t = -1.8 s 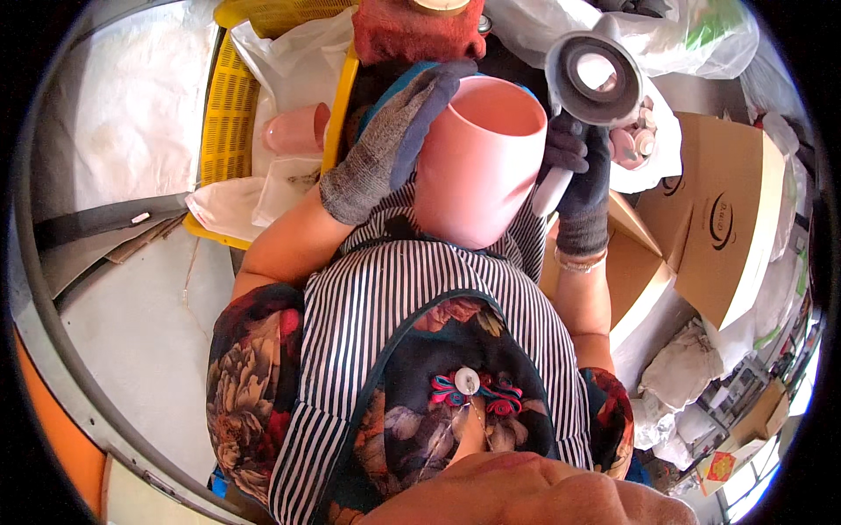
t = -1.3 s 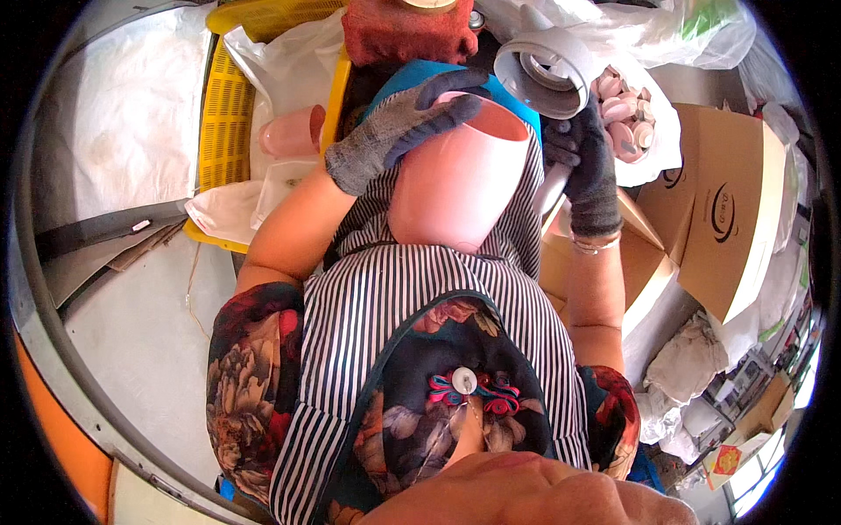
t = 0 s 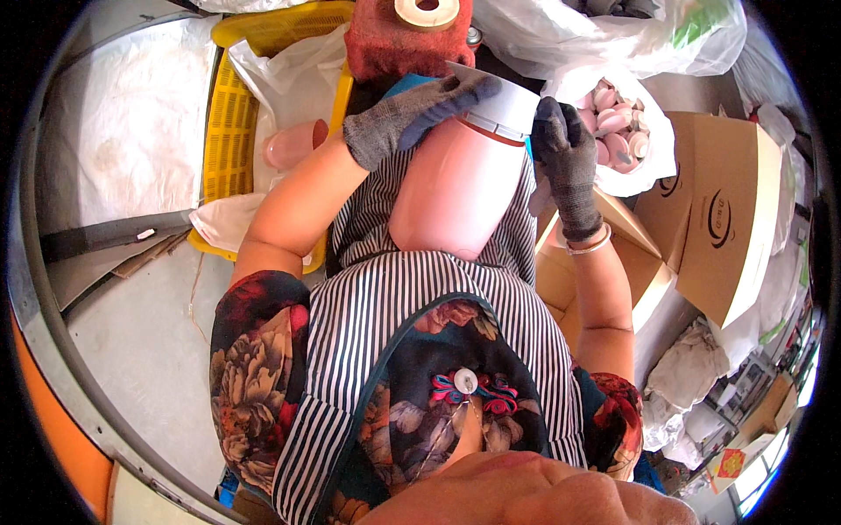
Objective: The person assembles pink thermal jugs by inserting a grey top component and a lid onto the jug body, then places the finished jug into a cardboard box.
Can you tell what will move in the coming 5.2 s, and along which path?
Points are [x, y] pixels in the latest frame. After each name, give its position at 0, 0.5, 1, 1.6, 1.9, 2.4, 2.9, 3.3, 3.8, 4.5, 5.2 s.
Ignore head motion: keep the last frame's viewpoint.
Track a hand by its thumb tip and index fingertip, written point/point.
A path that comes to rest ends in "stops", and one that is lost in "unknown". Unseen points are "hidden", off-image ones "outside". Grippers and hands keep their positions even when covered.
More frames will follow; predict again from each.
pink jug body: [457, 188] [452, 198] [420, 194] outside outside outside outside [441, 100] [382, 89] [324, 123] [287, 134]
grey jug top with handle: [497, 102] [489, 118] [461, 108] outside outside outside [283, 23] [342, 50] [418, 70] [419, 152] [424, 137]
pink jug lid: hidden hidden hidden hidden hidden hidden hidden hidden [573, 77] [463, 163] [435, 127]
small brown striking block: hidden hidden hidden outside outside [498, 9] hidden hidden hidden hidden hidden
left hand: [465, 106]/[484, 93] [487, 125]/[489, 109] [454, 149]/[450, 95] outside outside outside [332, 73]/[344, 61] [345, 71]/[350, 46] [376, 155]/[400, 110] [413, 168]/[441, 88] [422, 168]/[455, 87]
right hand: [533, 125]/[537, 114] [531, 130]/[533, 121] [547, 47]/[557, 22] outside outside [485, 20]/[498, 1] [477, 60]/[482, 30] [570, 112]/[585, 100] [567, 101]/[587, 58] [465, 209]/[426, 125] [416, 180]/[433, 78]

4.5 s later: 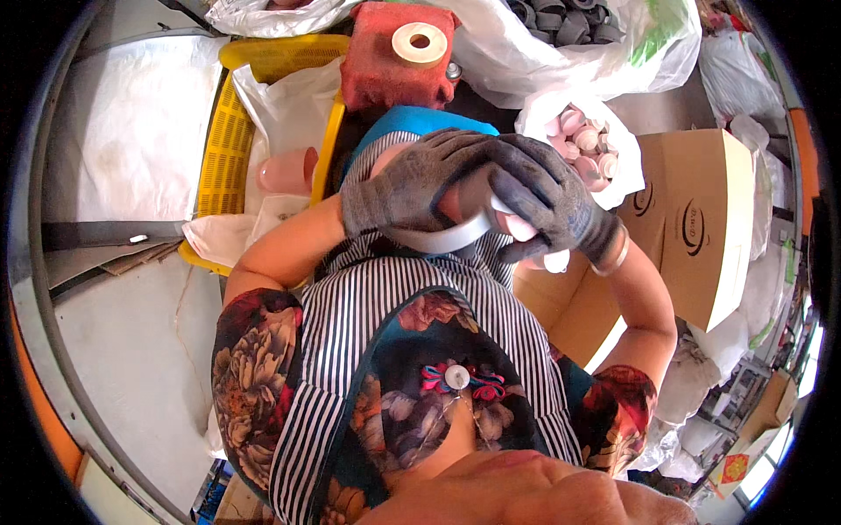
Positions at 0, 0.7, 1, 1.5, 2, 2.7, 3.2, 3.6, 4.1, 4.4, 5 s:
pink jug body: [407, 177] [390, 178] [373, 140] [420, 190] [595, 285] [583, 246] hidden hidden hidden [593, 242] [593, 242]
grey jug top with handle: [473, 203] [477, 190] [482, 182] [474, 203] [630, 302] [594, 248] hidden hidden hidden hidden [606, 244]
pink jug lid: [516, 218] [504, 188] [501, 149] [529, 179] hidden hidden hidden hidden hidden [615, 245] [615, 245]
pink jug body: [288, 172] [288, 172] [288, 172] [288, 172] [288, 172] [288, 172] [288, 172] [316, 155] [297, 134] [362, 55] [464, 68]
left hand: [464, 217]/[497, 145] [476, 219]/[508, 145] [489, 158]/[502, 98] [503, 206]/[552, 168] [520, 110]/[523, 65] [405, 105]/[405, 88] [299, 119]/[291, 108] [301, 151]/[285, 153] [276, 143]/[261, 131] [327, 106]/[296, 79] [394, 32]/[389, 4]
right hand: [511, 258]/[486, 182] [476, 231]/[500, 142] [497, 131]/[506, 86] [493, 244]/[462, 242] [645, 282]/[647, 278] [575, 239]/[602, 230] [556, 230]/[576, 210] [597, 227]/[608, 221] [559, 149]/[567, 127] [426, 104]/[434, 51] [484, 114]/[514, 53]

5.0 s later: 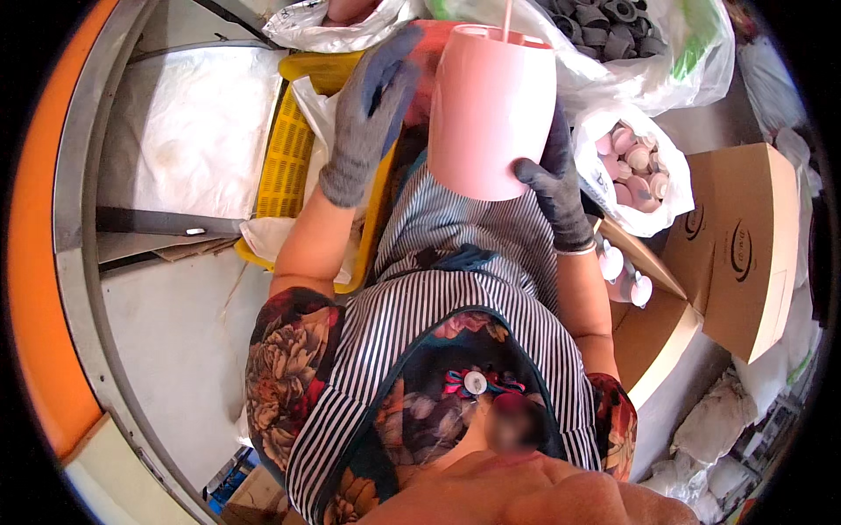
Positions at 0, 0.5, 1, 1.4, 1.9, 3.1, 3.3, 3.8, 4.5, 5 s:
pink jug body: [491, 114] [459, 126] [477, 149] [487, 154] [473, 164] [428, 120] [427, 123] [397, 172] [455, 205] [476, 224]
grey jug top with handle: hidden hidden hidden hidden hidden hidden outside [513, 220] [588, 139] [516, 127]
pink plastic scrap disc with stem: [506, 33] [440, 41] [454, 129] hidden hidden hidden hidden hidden hidden hidden
left hand: [415, 77]/[410, 44] [429, 96]/[445, 32] [483, 199]/[495, 157] [468, 157]/[460, 143] outside [392, 106]/[395, 64] [387, 102]/[401, 59] [347, 159]/[367, 101] [428, 141]/[462, 114] [452, 158]/[475, 142]
right hand: [511, 169]/[545, 95] [527, 155]/[567, 97] [466, 205]/[516, 131] [461, 216]/[507, 136] [465, 216]/[515, 132] [578, 15]/[580, 11] [658, 28]/[659, 17] [558, 218]/[571, 201] [620, 165]/[623, 150] [568, 130]/[553, 128]

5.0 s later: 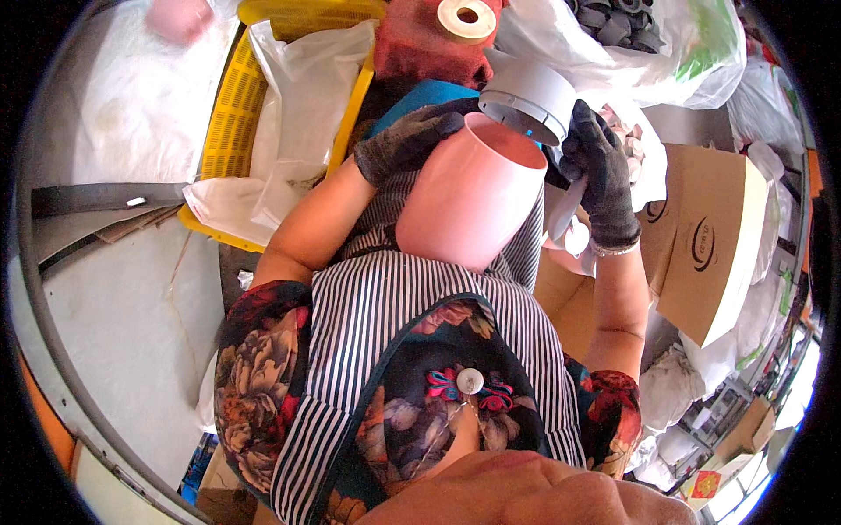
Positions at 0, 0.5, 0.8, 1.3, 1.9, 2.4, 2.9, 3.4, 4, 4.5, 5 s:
pink jug body: [469, 193] [470, 198] [465, 202] [463, 211] [435, 71] outside outside outside [554, 120] [571, 175] [498, 183]
grey jug top with handle: [528, 101] [520, 109] [507, 123] [504, 134] outside outside outside outside [506, 93] [600, 137] [551, 161]
pink jug lid: hidden hidden hidden hidden hidden hidden hidden hidden hidden [639, 105] [617, 172]
left hand: [455, 123]/[477, 109] [452, 129]/[472, 106] [471, 109]/[491, 102] [501, 146]/[499, 127] [416, 82]/outside outside outside [412, 27]/outside [473, 174]/[509, 171] [524, 187]/[564, 120] [496, 138]/[491, 105]
right hand: [583, 114]/[564, 108] [570, 114]/[558, 105] [547, 131]/[542, 117] [544, 146]/[542, 126] [453, 39]/[468, 12] unknown

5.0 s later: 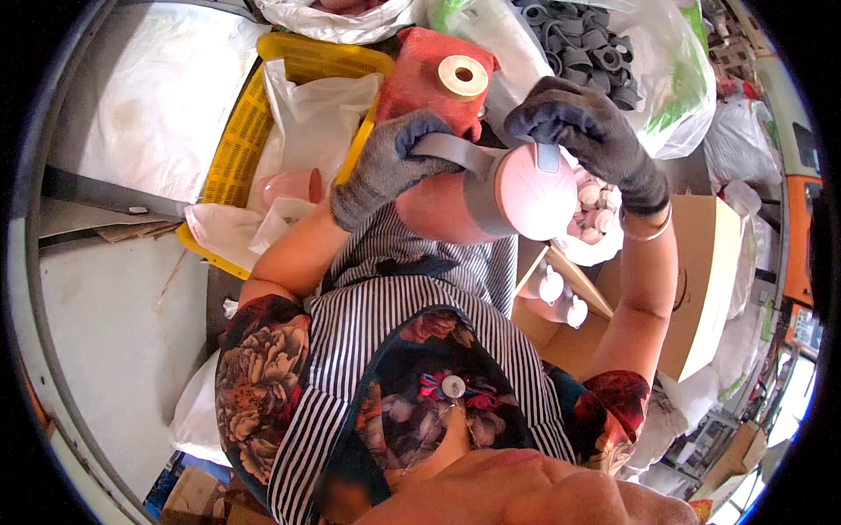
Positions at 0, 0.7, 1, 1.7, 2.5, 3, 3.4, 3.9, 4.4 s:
pink jug body: [440, 207] [421, 206] [353, 122] [468, 151] [573, 334] stops
grey jug top with handle: [486, 188] [495, 205] [515, 206] [565, 208] [591, 340] stops
pink jug lid: [536, 190] [532, 241] [526, 170] [589, 232] hidden hidden [600, 341] stops
pink jug body: [290, 189] [290, 189] [290, 189] [290, 189] [290, 189] [290, 189] [290, 189] [311, 192] [310, 192]
left hand: [448, 171]/[444, 142] [483, 182]/[494, 147] [466, 149]/[468, 119] [512, 207]/[540, 171] [385, 98]/[385, 77] [308, 130]/[305, 120] [317, 150]/[314, 146] [303, 174]/[300, 172] [281, 165]/[272, 168]
right hand: [549, 144]/[523, 125] [510, 253]/[519, 205] [525, 191]/[542, 132] [570, 229]/[605, 177] [600, 326]/[606, 328] [612, 316]/[621, 323] [651, 304]/[667, 257] [451, 177]/[432, 118] [504, 163]/[496, 123]

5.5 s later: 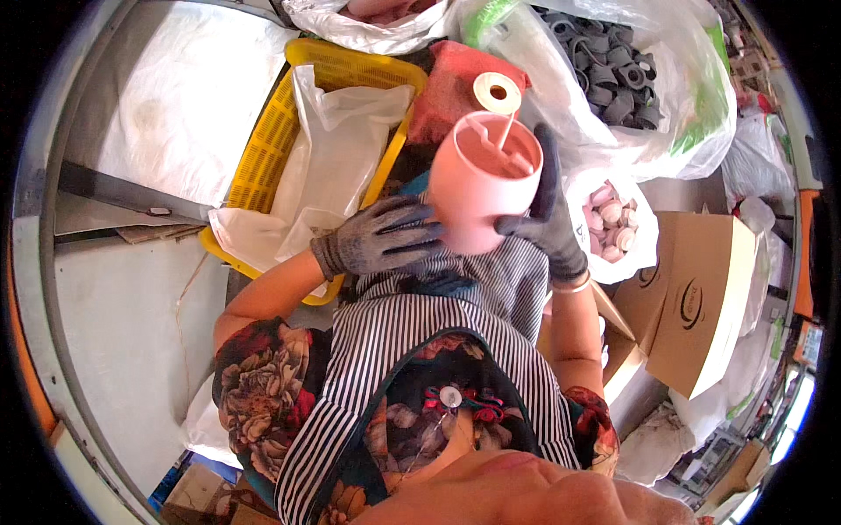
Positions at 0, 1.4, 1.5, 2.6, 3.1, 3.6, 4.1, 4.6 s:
pink jug body: [482, 181] [497, 210] [497, 207] [460, 174] [449, 198] [479, 238] [481, 258] [485, 266]
grey jug top with handle: hidden hidden hidden hidden [541, 196] [605, 183] [528, 176] [523, 191]
pink plastic scrap disc with stem: [498, 144] outside hidden hidden hidden hidden hidden hidden
left hand: [410, 261]/[435, 254] outside [434, 13]/outside [417, 127]/[432, 131] [412, 145]/[420, 137] [470, 157]/[492, 154] [482, 193]/[494, 165] [494, 172]/[510, 163]
right hand: [499, 231]/[538, 132] [485, 265]/[551, 185] [494, 266]/[542, 174] [575, 83]/[595, 73] [571, 211]/[565, 180] [616, 221]/[623, 204] [562, 211]/[561, 175] [566, 196]/[554, 187]

